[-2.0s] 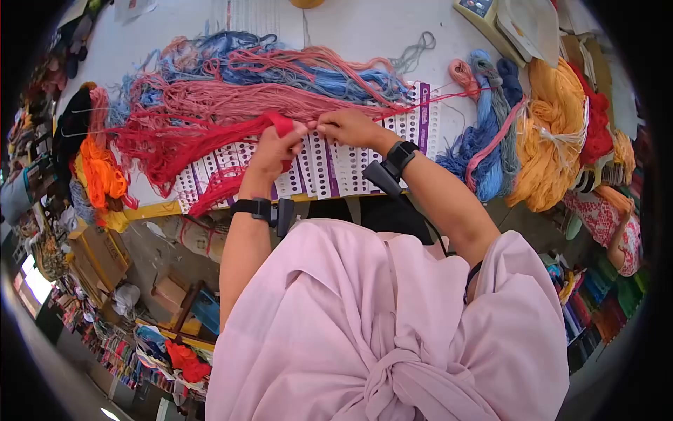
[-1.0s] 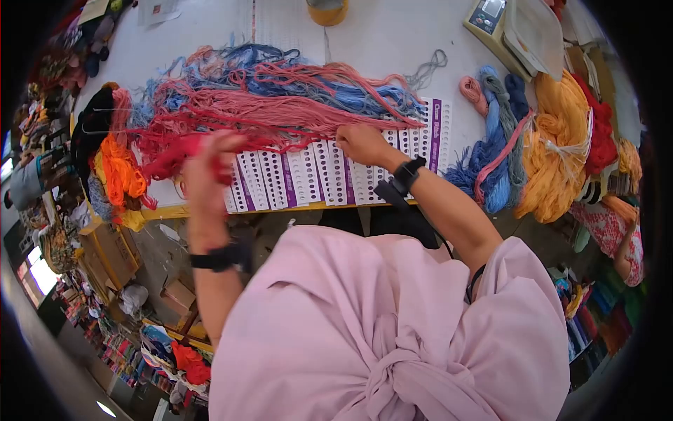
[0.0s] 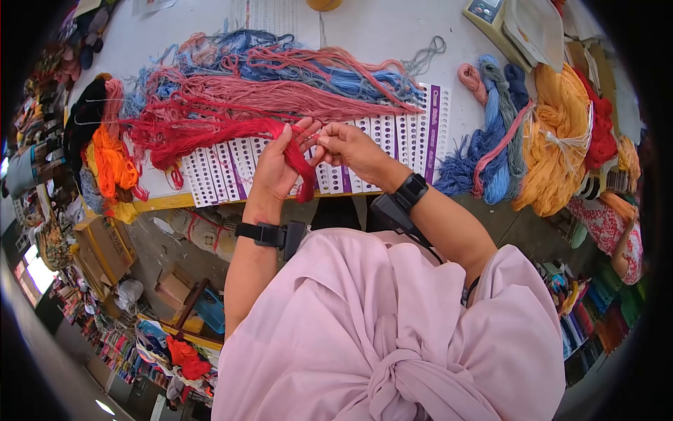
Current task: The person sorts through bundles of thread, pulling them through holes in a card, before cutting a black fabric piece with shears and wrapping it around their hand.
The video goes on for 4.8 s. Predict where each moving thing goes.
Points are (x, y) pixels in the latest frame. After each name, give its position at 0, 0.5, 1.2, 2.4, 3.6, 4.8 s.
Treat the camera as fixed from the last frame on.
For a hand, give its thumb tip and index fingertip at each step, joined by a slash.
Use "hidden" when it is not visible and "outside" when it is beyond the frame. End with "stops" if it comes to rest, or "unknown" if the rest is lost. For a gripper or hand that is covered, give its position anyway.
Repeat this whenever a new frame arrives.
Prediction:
red thread bundle: (268, 129) (188, 183) (285, 122) (289, 113) (75, 230) (293, 149)
red thread strand: hidden (431, 138) (437, 108) (438, 124) hidden hidden
left hand: (286, 122)/(309, 119) (128, 217)/(128, 217) (336, 126)/(341, 126) (340, 122)/(341, 124) unknown
right hand: (321, 137)/(320, 142) (494, 126)/(495, 131) (355, 125)/(356, 124) (353, 122)/(355, 126) (357, 124)/(358, 126) (379, 156)/(371, 158)

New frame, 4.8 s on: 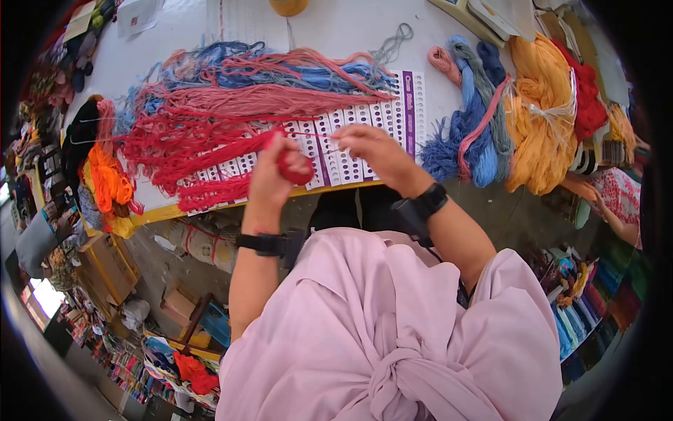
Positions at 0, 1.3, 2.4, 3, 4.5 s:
red thread bundle: (263, 143) (283, 125) (284, 130) (280, 130) (273, 127)
red thread strand: (316, 136) (429, 108) (423, 110) (422, 110) (410, 70)
left hand: (275, 136)/(288, 142) (297, 110)/(331, 104) (303, 114)/(333, 100) (295, 116)/(324, 108) (326, 118)/(322, 122)
right hand: (346, 141)/(340, 144) (385, 86)/(358, 91) (339, 133)/(338, 136) (347, 135)/(348, 131) (343, 112)/(345, 111)

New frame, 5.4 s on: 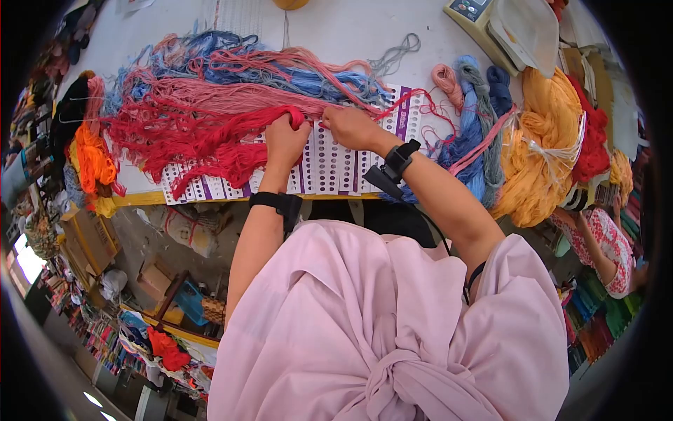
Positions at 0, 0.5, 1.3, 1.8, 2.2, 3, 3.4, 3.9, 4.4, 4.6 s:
red thread bundle: (252, 126) (257, 122) (257, 125) (268, 122) (205, 129) (268, 90) (234, 101) (125, 153) (239, 156) (245, 162)
red thread strand: (410, 94) (412, 95) (412, 97) (412, 108) (288, 125) (350, 77) (293, 125) hidden hidden hidden
left hand: (306, 122)/(299, 123) (298, 118)/(302, 123) (296, 121)/(292, 120) (319, 135)/(318, 138) (165, 104)/(175, 95) (331, 98)/(322, 91) (225, 106)/(227, 107) (54, 183)/(60, 180) (268, 129)/(289, 122) (281, 130)/(305, 124)
right hand: (330, 124)/(330, 121) (327, 129)/(331, 123) (326, 125)/(331, 123) (326, 133)/(329, 133) (331, 130)/(335, 131) (330, 128)/(331, 127) (329, 128)/(333, 129) (328, 128)/(332, 129) (308, 140)/(310, 139) (300, 153)/(298, 154)

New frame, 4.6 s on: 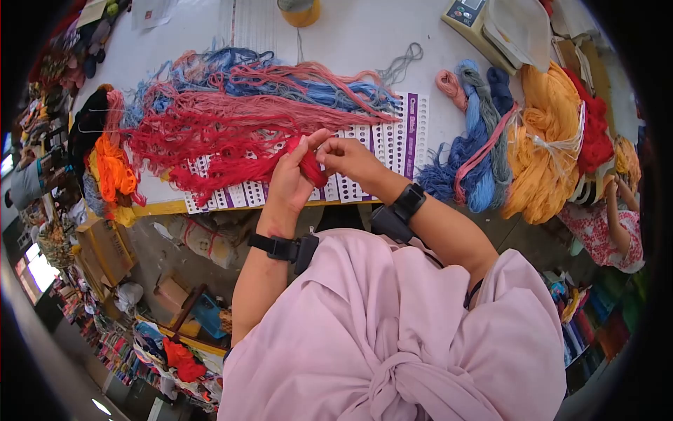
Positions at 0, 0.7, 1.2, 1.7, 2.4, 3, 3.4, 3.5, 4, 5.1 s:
red thread bundle: (268, 166) (282, 164) (288, 153) (272, 171) (247, 156) (300, 149) (296, 150) (297, 150) (317, 131) (286, 124)
red thread strand: hidden hidden hidden (353, 158) (470, 138) (451, 135) (445, 135) (445, 135) (447, 148) hidden
left hand: (301, 136)/(323, 131) (312, 141)/(336, 139) (329, 155)/(326, 136) (279, 172)/(278, 175) (267, 141)/(271, 143) (345, 137)/(347, 138) (336, 133)/(328, 135) (338, 131)/(335, 134) (334, 126)/(338, 131) (319, 132)/(338, 126)
right hand: (319, 158)/(318, 159) (330, 158)/(328, 161) (342, 155)/(338, 160) (383, 151)/(379, 158) (423, 127)/(421, 121) (357, 133)/(360, 132) (357, 134)/(362, 132) (358, 135)/(363, 133) (360, 133)/(363, 138) (335, 150)/(337, 153)

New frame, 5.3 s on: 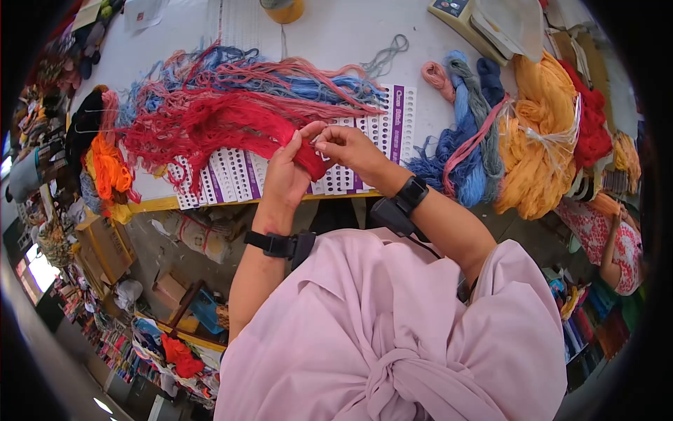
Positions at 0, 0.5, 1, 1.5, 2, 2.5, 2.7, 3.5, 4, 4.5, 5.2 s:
red thread bundle: (263, 124) (265, 125) (185, 188) (281, 121) (288, 117) (283, 118) (285, 119) (267, 137) (277, 139) (275, 142) (254, 145)
red thread strand: hidden hidden (454, 140) (449, 114) (445, 114) (444, 119) (443, 123) hidden hidden hidden hidden
left hand: (298, 130)/(319, 124) (299, 143)/(313, 139) (92, 223)/(95, 224) (338, 123)/(338, 127) (348, 126)/(346, 134) (339, 122)/(336, 124) (338, 119)/(340, 123) (294, 122)/(315, 117) (311, 130)/(334, 125) (309, 131)/(331, 127) (184, 155)/(192, 154)
right hand: (318, 146)/(319, 149) (335, 149)/(334, 157) (556, 137)/(557, 138) (364, 128)/(361, 123) (359, 124)/(359, 120) (357, 125)/(361, 122) (356, 127)/(360, 127) (354, 135)/(354, 130) (339, 148)/(338, 155) (345, 147)/(336, 153) (478, 131)/(478, 135)

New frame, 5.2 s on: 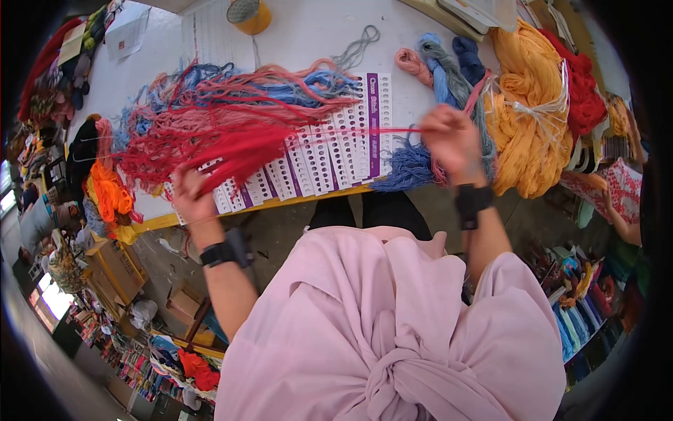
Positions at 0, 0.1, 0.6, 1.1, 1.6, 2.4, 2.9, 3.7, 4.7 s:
red thread bundle: (237, 156) (218, 169) (270, 118) (273, 117) (276, 114) (218, 150) (262, 136) (272, 141) (276, 138)
red thread strand: (368, 131) (402, 136) (431, 113) (431, 108) (431, 109) hidden hidden hidden hidden
left hand: (172, 172)/(178, 171) (143, 196)/(147, 193) (312, 118)/(318, 117) (334, 118)/(337, 120) (327, 113)/(326, 114) (182, 125)/(196, 116) (299, 131)/(324, 125) (320, 145)/(324, 128) (330, 143)/(325, 126)
right hand: (454, 110)/(454, 114) (522, 121)/(523, 125) (360, 111)/(359, 110) (345, 111)/(345, 109) (348, 113)/(350, 111) (349, 117)/(352, 116) (317, 151)/(317, 155) (329, 153)/(330, 154) (347, 140)/(345, 143)

